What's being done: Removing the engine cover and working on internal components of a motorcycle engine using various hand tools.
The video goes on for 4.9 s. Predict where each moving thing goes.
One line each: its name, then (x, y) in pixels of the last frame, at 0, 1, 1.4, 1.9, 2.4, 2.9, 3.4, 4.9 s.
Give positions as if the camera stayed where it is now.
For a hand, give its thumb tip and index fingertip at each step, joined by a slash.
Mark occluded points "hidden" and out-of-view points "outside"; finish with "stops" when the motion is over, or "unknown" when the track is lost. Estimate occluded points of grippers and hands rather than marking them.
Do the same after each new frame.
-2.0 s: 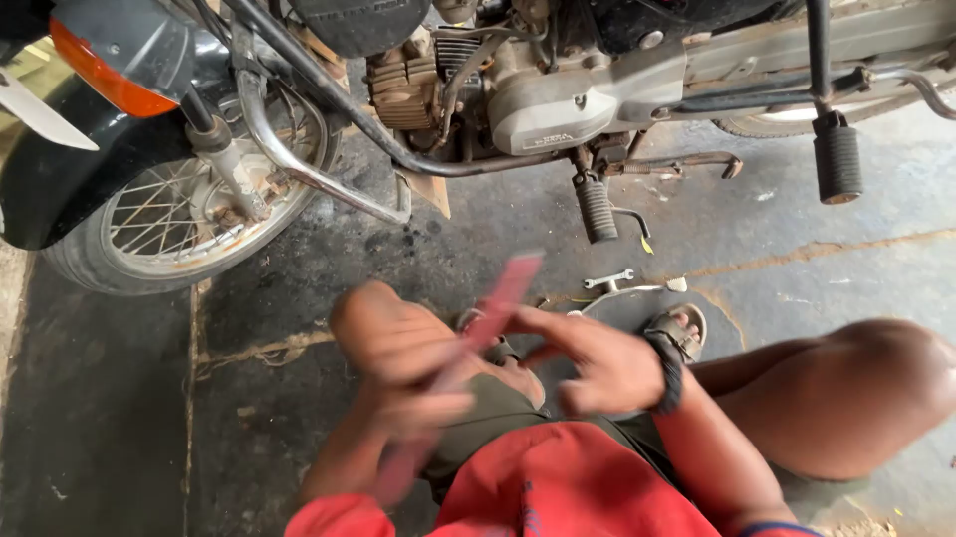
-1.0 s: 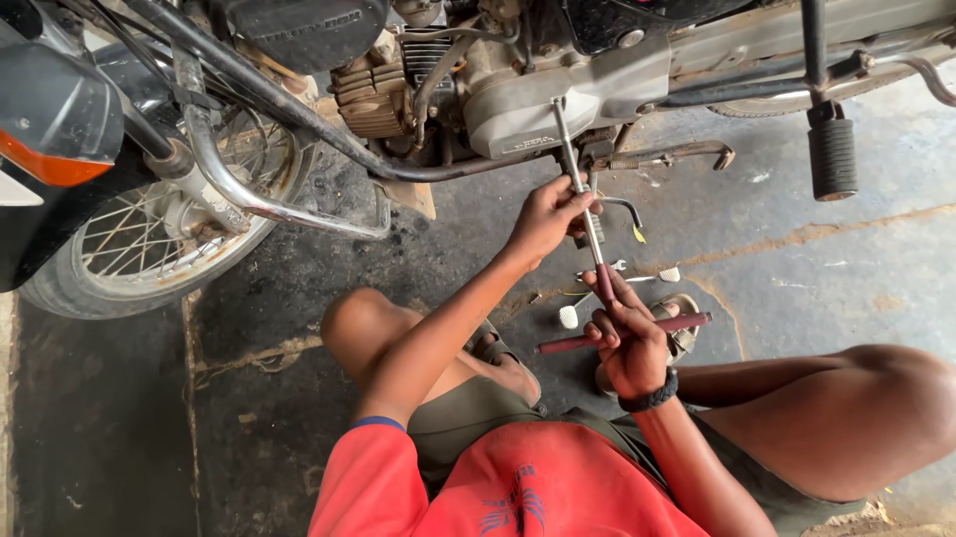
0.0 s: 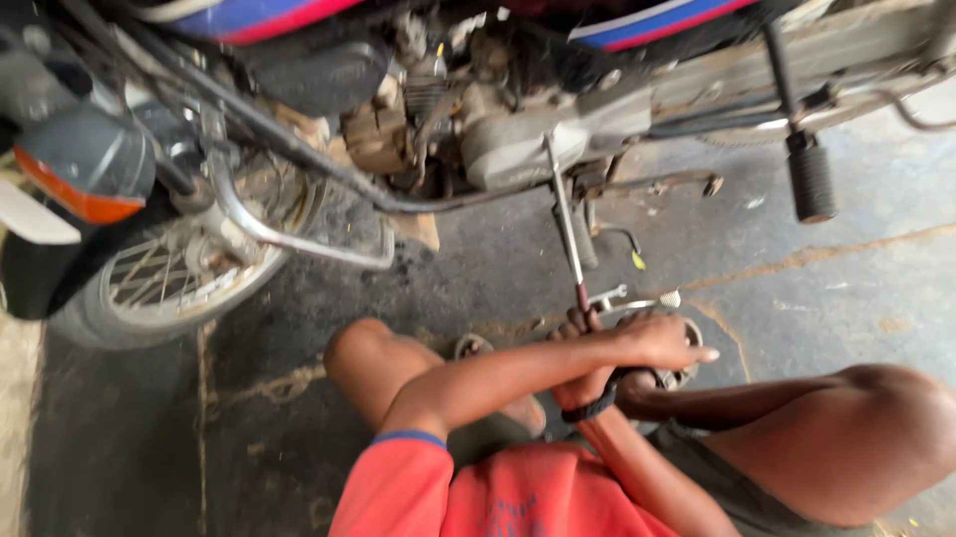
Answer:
T-handle socket wrench with red grip: (578, 279) (591, 267) (582, 277) (583, 283) (587, 277) (585, 277) (586, 276) (568, 231)
left hand: (712, 358)/(674, 347) (577, 235)/(573, 243) (580, 240)/(595, 247) (579, 234)/(588, 244) (582, 238)/(588, 243) (581, 234)/(585, 238) (581, 234)/(586, 238) (546, 143)/(554, 142)
right hand: (597, 312)/(588, 333) (587, 365)/(600, 306) (584, 317)/(570, 322) (572, 311)/(584, 324) (578, 315)/(567, 308) (571, 311)/(573, 320) (580, 327)/(567, 310) (563, 267)/(566, 263)

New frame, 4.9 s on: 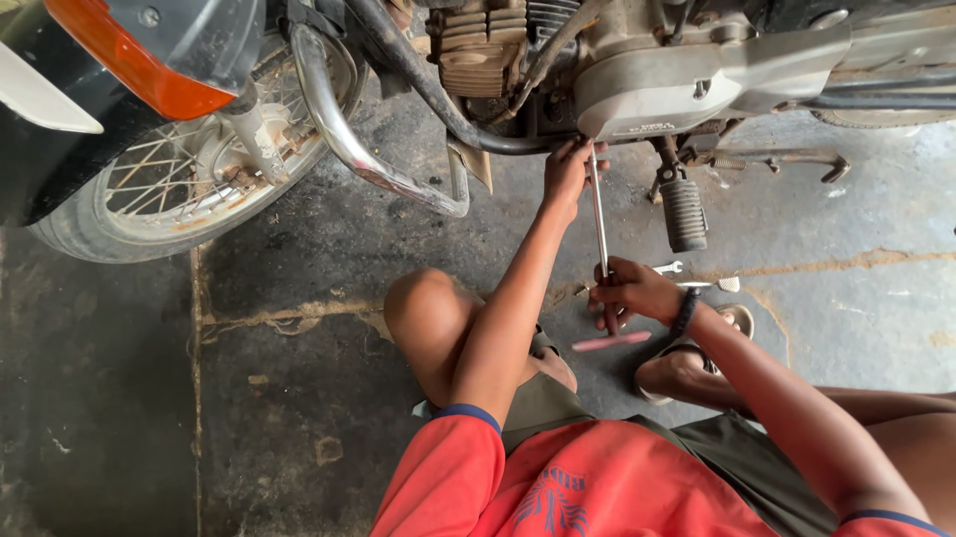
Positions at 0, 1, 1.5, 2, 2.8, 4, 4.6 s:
T-handle socket wrench with red grip: (602, 249) (594, 259) (585, 264) (573, 267) (566, 273) (556, 280) (560, 283)
left hand: (589, 142)/(597, 142) (592, 152)/(595, 147) (591, 171)/(598, 173) (633, 333)/(570, 306) (581, 340)/(567, 330) (562, 240)/(565, 251) (556, 239)/(569, 246)
right hand: (594, 292)/(597, 286) (593, 278)/(572, 268) (578, 283)/(565, 267) (583, 350)/(568, 328) (569, 331)/(589, 336) (601, 292)/(580, 312) (556, 338)/(549, 307)

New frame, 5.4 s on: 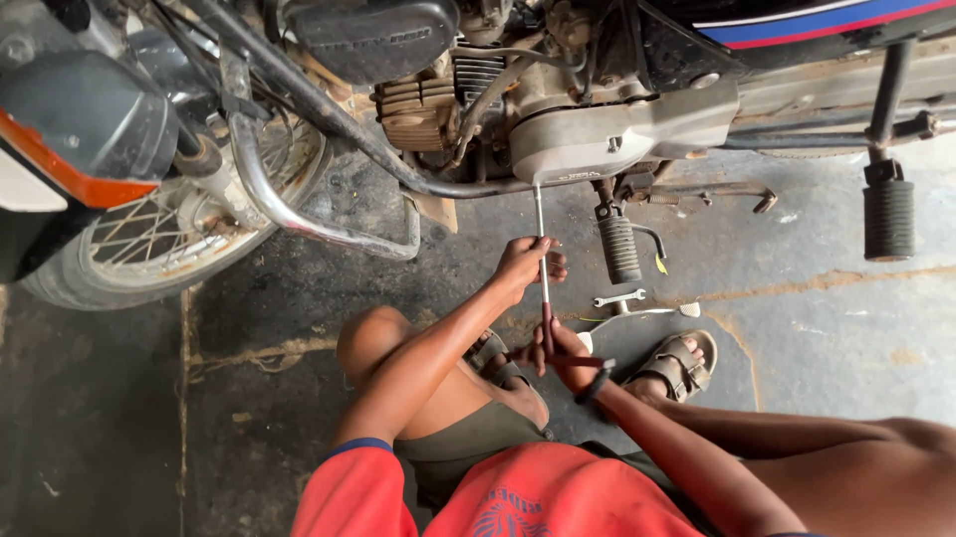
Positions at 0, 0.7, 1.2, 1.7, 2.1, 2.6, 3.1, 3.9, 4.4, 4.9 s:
T-handle socket wrench with red grip: (545, 292) (544, 297) (542, 298) (543, 302) (546, 301) (550, 300) (544, 301) (567, 327) (567, 359) (567, 359)
silver engine side cover: (618, 139) (618, 139) (618, 139) (618, 139) (618, 139) (618, 139) (618, 139) (615, 157) (624, 163) (607, 228)
left hand: (547, 241)/(560, 247) (537, 235)/(548, 242) (545, 233)/(547, 242) (547, 232)/(545, 240) (549, 227)/(539, 235) (548, 226)/(540, 227) (544, 224)/(537, 217) (533, 187)/(519, 179) (528, 162)/(533, 165) (488, 209)/(495, 214)
right hand: (558, 326)/(535, 341) (547, 324)/(527, 311) (538, 323)/(525, 323) (530, 320)/(527, 327) (530, 332)/(548, 344) (531, 340)/(555, 344) (532, 343)/(548, 338) (560, 357)/(562, 348) (592, 341)/(597, 350) (703, 252)/(705, 246)

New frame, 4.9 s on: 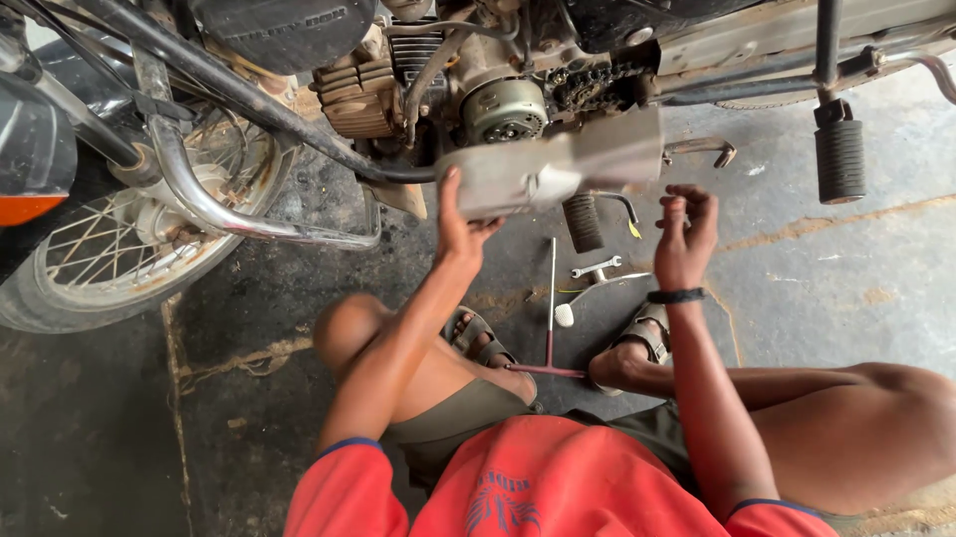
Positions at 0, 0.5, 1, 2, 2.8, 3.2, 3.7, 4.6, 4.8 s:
T-handle socket wrench with red grip: (550, 319) (550, 319) (531, 310) (521, 312) (578, 275) (625, 283) (567, 245) (541, 248) (539, 248)
silver engine side cover: (553, 167) (466, 272) (399, 272) (380, 286) (397, 272) stops
left hand: (456, 175)/(468, 183) (376, 279)/(419, 280) (338, 295)/(377, 301) (388, 253)/(394, 257) (517, 217)/(519, 239) (518, 216)/(518, 238) (519, 208)/(489, 209) (506, 199)/(499, 195) (511, 197)/(501, 191)
right hand: (675, 196)/(677, 190) (572, 232)/(584, 227) (502, 293)/(512, 288) (514, 322)/(523, 324) (587, 297)/(569, 288) (656, 310)/(629, 305) (588, 272)/(559, 266) (554, 275)/(531, 264) (553, 274)/(528, 265)

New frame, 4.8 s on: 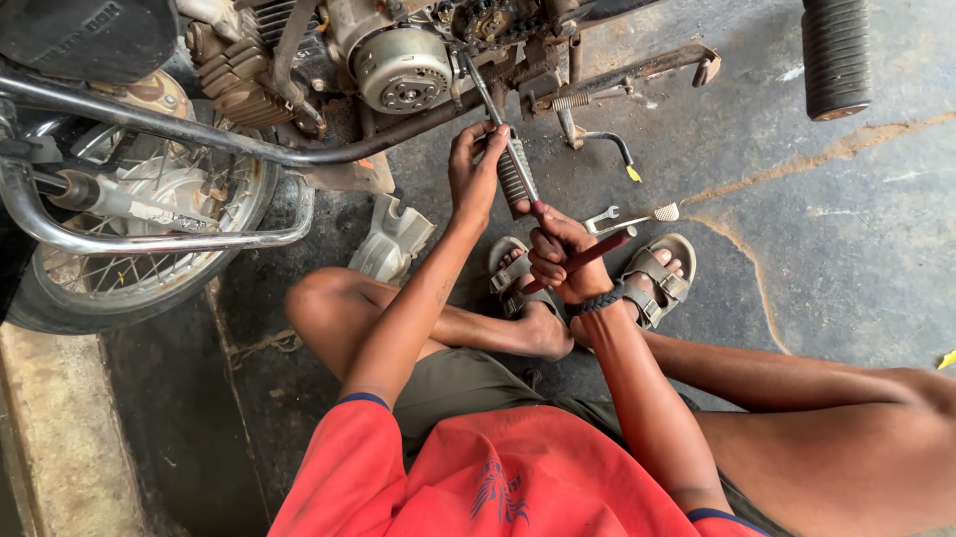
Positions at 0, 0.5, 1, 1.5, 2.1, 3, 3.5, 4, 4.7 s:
T-handle socket wrench with red grip: (527, 186) (524, 179) (521, 179) (541, 190) (588, 165) (601, 153) (605, 133) (593, 127) (592, 125)
left hand: (502, 130)/(496, 125) (500, 123)/(498, 129) (500, 129)/(501, 135) (523, 143)/(516, 149) (553, 121)/(533, 139) (557, 110)/(512, 102) (623, 153)/(622, 147) (597, 140)/(601, 137) (596, 139)/(599, 138)
right hand: (549, 214)/(522, 208) (554, 203)/(521, 195) (548, 207)/(515, 200) (556, 220)/(539, 213) (744, 175)/(612, 172) (736, 149)/(623, 153) (753, 138)/(653, 126) (752, 125)/(643, 126) (745, 122)/(643, 117)

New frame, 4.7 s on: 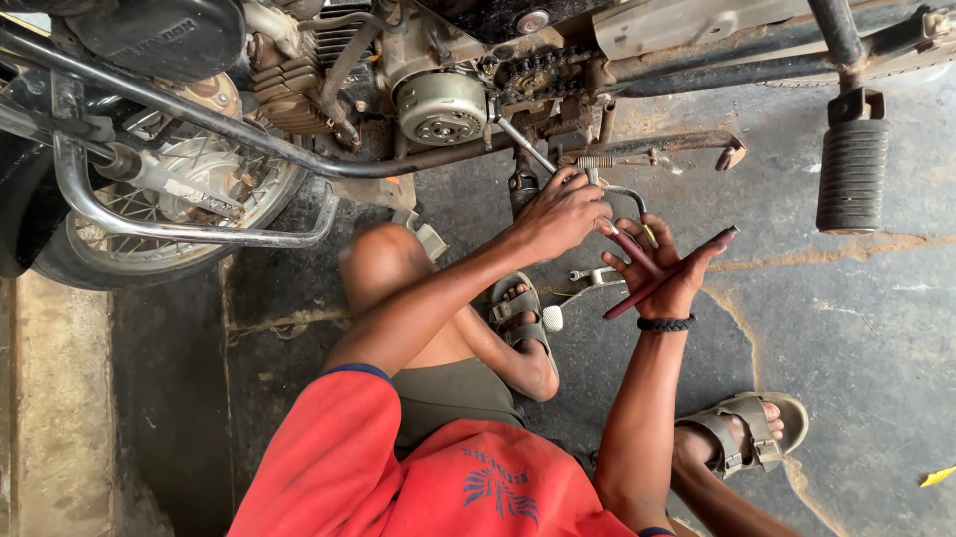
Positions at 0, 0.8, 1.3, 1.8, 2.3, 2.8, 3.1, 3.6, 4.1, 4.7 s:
T-handle socket wrench with red grip: (595, 213) (596, 214) (595, 213) (601, 213) (596, 203) (600, 196) (574, 218) (553, 226) (565, 192) (567, 174)
round metal flywheel: (441, 109) (441, 109) (441, 109) (441, 109) (441, 109) (441, 109) (441, 109) (441, 109) (445, 89) (440, 76)
left hand: (598, 226)/(601, 225) (600, 217)/(597, 220) (602, 219)/(600, 224) (604, 217)/(600, 218) (599, 210)/(601, 204) (602, 215)/(601, 185) (611, 215)/(576, 207) (585, 199)/(549, 223) (484, 100)/(377, 112) (405, 79)/(415, 96)
right hand: (730, 244)/(642, 216) (773, 258)/(708, 243) (756, 247)/(709, 225) (682, 240)/(633, 235) (640, 244)/(621, 220) (649, 221)/(621, 208) (614, 260)/(585, 225) (580, 271)/(557, 231) (597, 225)/(574, 199) (605, 201)/(579, 185)

